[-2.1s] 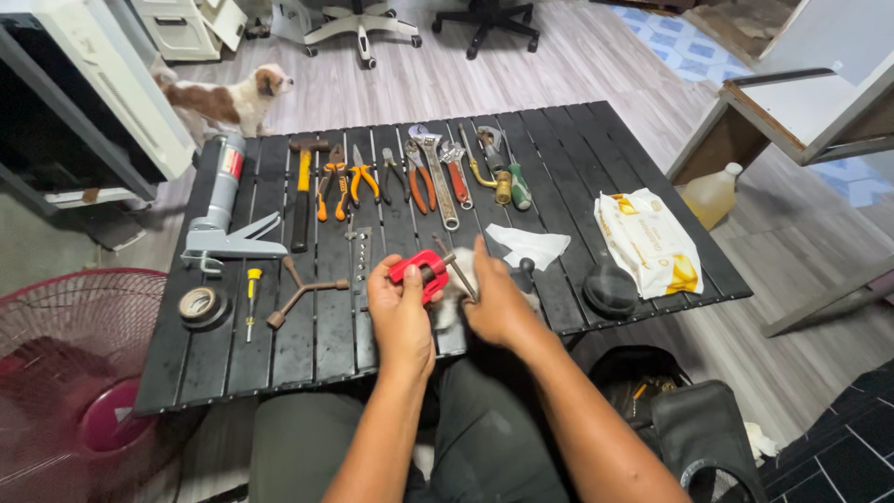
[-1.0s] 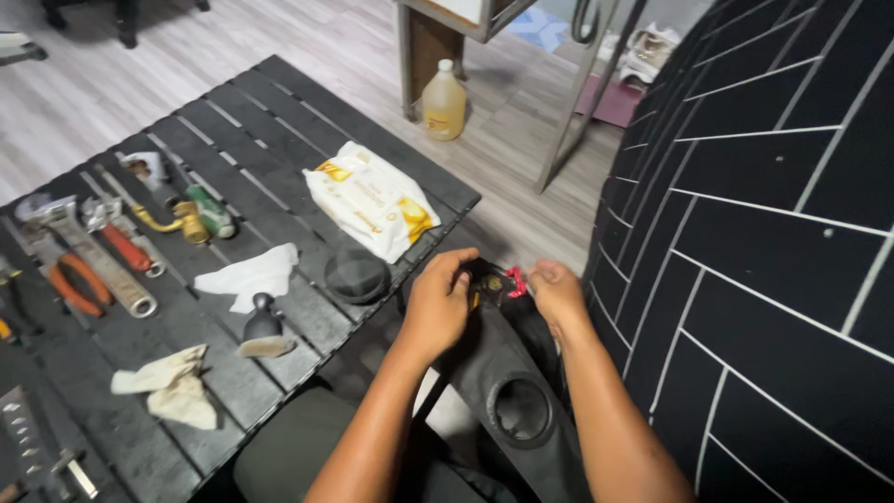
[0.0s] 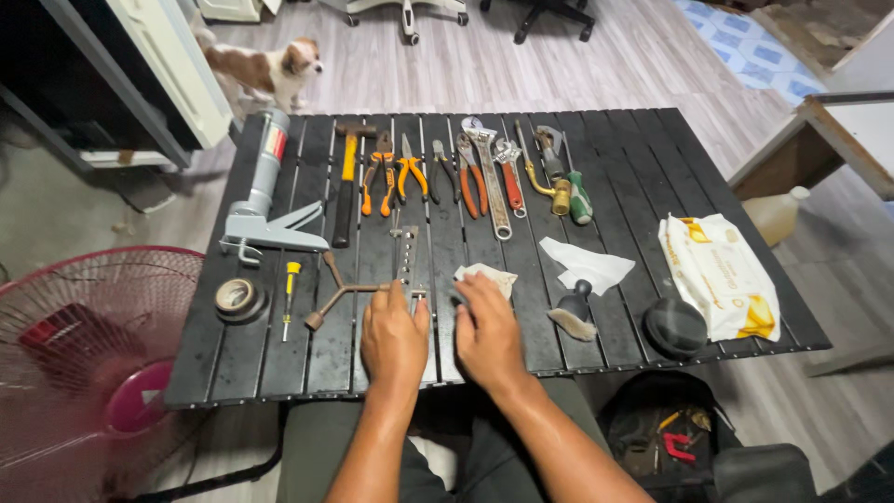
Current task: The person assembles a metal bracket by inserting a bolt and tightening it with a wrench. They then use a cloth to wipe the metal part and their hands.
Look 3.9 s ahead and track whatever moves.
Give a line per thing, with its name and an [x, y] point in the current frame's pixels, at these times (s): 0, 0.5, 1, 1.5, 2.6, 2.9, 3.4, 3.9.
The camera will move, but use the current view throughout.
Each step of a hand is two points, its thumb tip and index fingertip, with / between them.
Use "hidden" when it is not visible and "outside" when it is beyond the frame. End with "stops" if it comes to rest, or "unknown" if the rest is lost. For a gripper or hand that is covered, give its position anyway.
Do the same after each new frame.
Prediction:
metal flaring bar with holes: [407, 260] [404, 275] [414, 298] [420, 304] [422, 297] [430, 289] [446, 271] [416, 233]
small brush with black handle: [574, 312] [532, 263] [385, 281] [407, 277] [434, 264] [440, 261] [472, 278] [463, 288]
crumpled off-white cloth: [486, 281] [526, 237] stops
left hand: [423, 302]/[396, 280] [387, 317]/[362, 293] [390, 326]/[363, 272] [394, 326]/[367, 271] [397, 323]/[358, 257] [397, 326]/[389, 290] [433, 310]/[417, 262] [415, 250]/[417, 254]
right hand: [462, 310]/[465, 283] [521, 277]/[548, 251] [385, 291]/[397, 277] [404, 278]/[416, 269] [415, 281]/[409, 272] [428, 272]/[429, 262] [453, 270]/[491, 240] [471, 258]/[477, 227]

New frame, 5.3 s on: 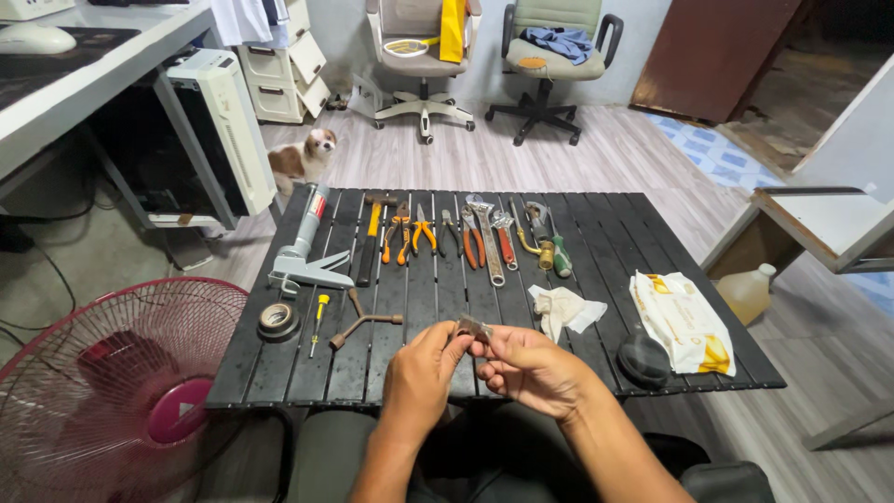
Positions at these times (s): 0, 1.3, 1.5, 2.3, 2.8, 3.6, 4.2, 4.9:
metal flaring bar with holes: [469, 333] [462, 361] [467, 367] [461, 352] [463, 349] [445, 335] [459, 346] [474, 346]
left hand: [465, 335]/[459, 329] [469, 346]/[473, 348] [476, 352]/[476, 352] [462, 338]/[456, 335] [465, 334]/[466, 333] [449, 333]/[387, 294] [464, 333]/[461, 348] [479, 343]/[468, 348]
right hand: [496, 341]/[477, 350] [490, 340]/[484, 323] [505, 325]/[490, 324] [488, 361]/[472, 341] [497, 365]/[479, 306] [480, 348]/[472, 337] [492, 340]/[485, 324] [503, 323]/[499, 308]

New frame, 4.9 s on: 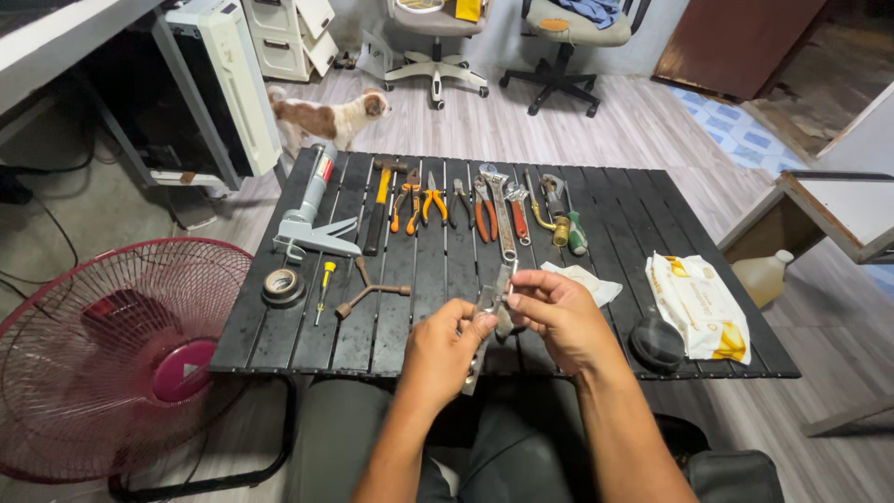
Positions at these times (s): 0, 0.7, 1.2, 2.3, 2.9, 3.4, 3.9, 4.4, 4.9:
metal flaring bar with holes: [486, 321] [485, 323] [476, 324] [501, 290] [517, 283] [505, 293] [508, 293] [511, 292] [518, 291]
left hand: [492, 319]/[480, 324] [489, 315]/[489, 325] [478, 308]/[472, 315] [479, 313]/[479, 308] [460, 300]/[465, 334] [485, 326]/[476, 314] [470, 307]/[468, 322] [468, 303]/[476, 310] [464, 309]/[489, 334]
right hand: [517, 300]/[512, 284] [530, 284]/[526, 270] [499, 328]/[496, 296] [496, 308]/[490, 297] [505, 301]/[506, 292] [497, 309]/[496, 295] [501, 308]/[500, 296] [504, 310]/[504, 300] [513, 305]/[509, 296]

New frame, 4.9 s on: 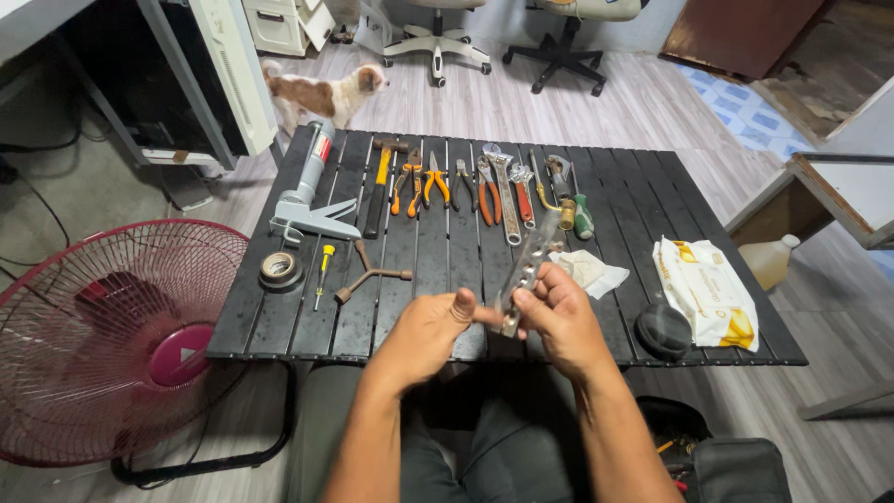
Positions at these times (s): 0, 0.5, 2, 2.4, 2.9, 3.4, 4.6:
metal flaring bar with holes: [524, 277] [493, 289] [439, 280] [449, 286] [446, 286] [486, 319] [470, 289]
left hand: [468, 297]/[493, 320] [496, 302]/[487, 303] [448, 277]/[456, 277] [446, 278]/[461, 282] [471, 300]/[460, 293] [496, 334]/[499, 305] [469, 309]/[458, 284]
right hand: [518, 291]/[515, 281] [501, 301]/[489, 272] [505, 299]/[500, 301] [495, 306]/[495, 299] [514, 281]/[516, 250] [512, 264]/[503, 237] [512, 314]/[525, 289]

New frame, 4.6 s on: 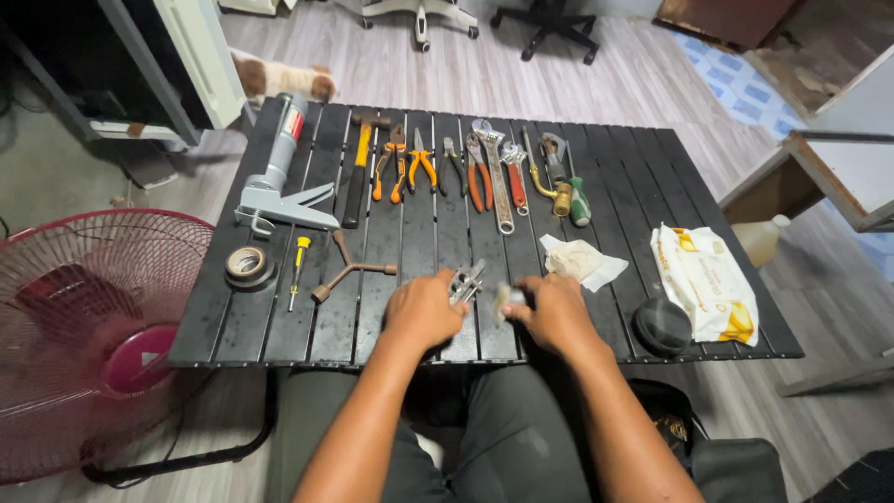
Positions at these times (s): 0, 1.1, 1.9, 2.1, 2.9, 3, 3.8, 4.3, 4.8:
metal flaring bar with holes: [464, 285] [443, 295] [443, 294] [442, 299] [429, 310] [428, 314] [439, 322] [456, 305] [478, 308]
small brush with black handle: [511, 299] [439, 302] [446, 292] [467, 272] [435, 297] [455, 277] [412, 307] [481, 300] [460, 291]
left hand: [463, 308]/[450, 279] [439, 326]/[416, 264] [444, 323]/[410, 261] [446, 324]/[407, 261] [425, 338]/[416, 293] [423, 338]/[414, 294] [429, 323]/[412, 308] [492, 304]/[479, 295] [473, 298]/[455, 300]
right hand: [509, 311]/[522, 284] [446, 305]/[438, 292] [445, 302]/[441, 289] [455, 280]/[457, 268] [444, 296]/[448, 285] [449, 282]/[460, 274] [443, 343]/[432, 298] [481, 319]/[489, 274] [475, 328]/[501, 271]

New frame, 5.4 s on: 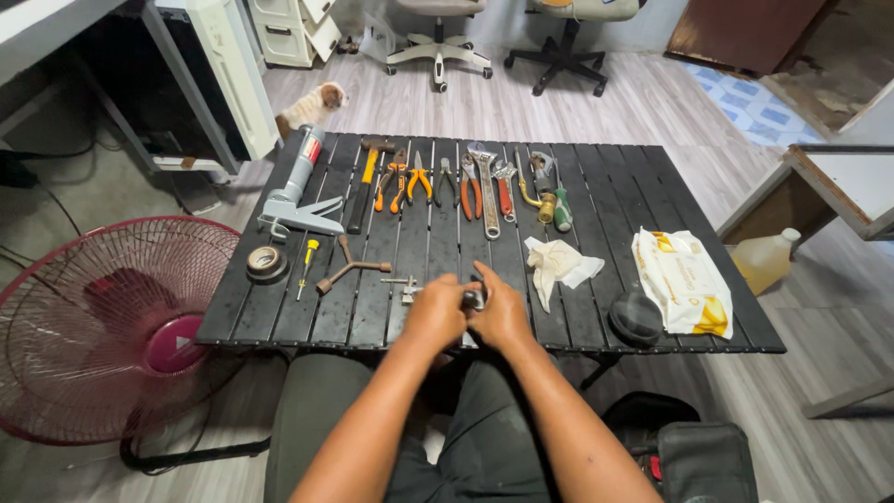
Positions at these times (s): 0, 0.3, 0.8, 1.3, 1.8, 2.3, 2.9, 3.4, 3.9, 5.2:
small brush with black handle: [469, 299] [476, 299] [437, 281] [456, 305] [409, 275] [448, 300] [440, 291] [435, 280] [440, 293] [434, 297]
left hand: [460, 303]/[461, 285] [474, 311]/[457, 291] [439, 294]/[431, 283] [451, 313]/[442, 303] [422, 286]/[403, 281] [438, 308]/[432, 303] [424, 296]/[429, 286] [430, 295]/[437, 285] [427, 296]/[426, 295] [419, 295]/[407, 292]
right hand: [457, 315]/[479, 260] [456, 314]/[484, 254] [453, 321]/[481, 262] [451, 317]/[474, 265] [454, 319]/[473, 270] [452, 316]/[468, 270] [453, 312]/[470, 266] [454, 309]/[469, 264] [450, 317]/[461, 273] [457, 325]/[470, 283]

